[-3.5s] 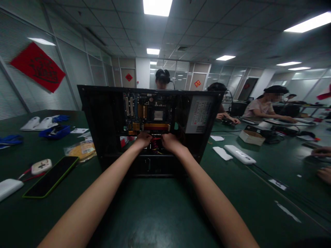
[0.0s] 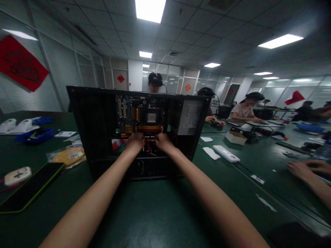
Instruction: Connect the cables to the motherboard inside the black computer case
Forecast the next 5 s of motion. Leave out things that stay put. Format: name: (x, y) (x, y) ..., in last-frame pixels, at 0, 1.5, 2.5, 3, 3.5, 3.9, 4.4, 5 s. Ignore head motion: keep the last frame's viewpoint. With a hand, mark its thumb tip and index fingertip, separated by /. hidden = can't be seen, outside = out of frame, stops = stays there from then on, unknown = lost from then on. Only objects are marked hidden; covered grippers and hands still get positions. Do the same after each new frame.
left hand: (144, 140)/(145, 141) (144, 139)/(145, 139) (148, 144)/(148, 143) (149, 144)/(146, 141) (149, 147)/(149, 144) (149, 145)/(148, 143) stops

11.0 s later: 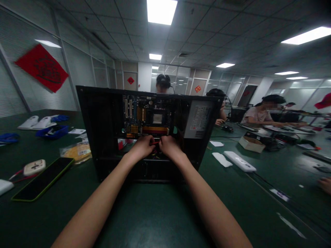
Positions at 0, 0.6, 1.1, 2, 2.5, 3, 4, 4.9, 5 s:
left hand: (154, 147)/(154, 143) (152, 144)/(152, 141) (150, 145)/(154, 143) (150, 143)/(154, 144) (151, 141)/(151, 142) (151, 140)/(150, 142) (151, 139)/(152, 139) (153, 142)/(153, 141) (153, 141)/(153, 142)
right hand: (161, 141)/(161, 143) (161, 141)/(160, 143) (162, 145)/(161, 145) (162, 144)/(160, 145) (162, 144)/(161, 144) (163, 144)/(161, 144) (161, 142)/(161, 144) (156, 144)/(154, 146) (156, 143)/(156, 146)

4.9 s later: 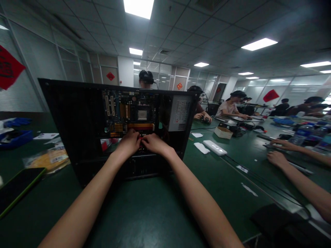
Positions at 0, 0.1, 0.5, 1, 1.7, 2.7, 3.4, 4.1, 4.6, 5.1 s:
right hand: (142, 142)/(141, 143) (143, 141)/(142, 143) (146, 139)/(146, 140) (145, 139)/(146, 140) (146, 138)/(144, 140) (147, 138)/(145, 138) (147, 138)/(145, 138) (144, 137)/(145, 140) (174, 174)/(182, 181) (163, 187)/(171, 189)

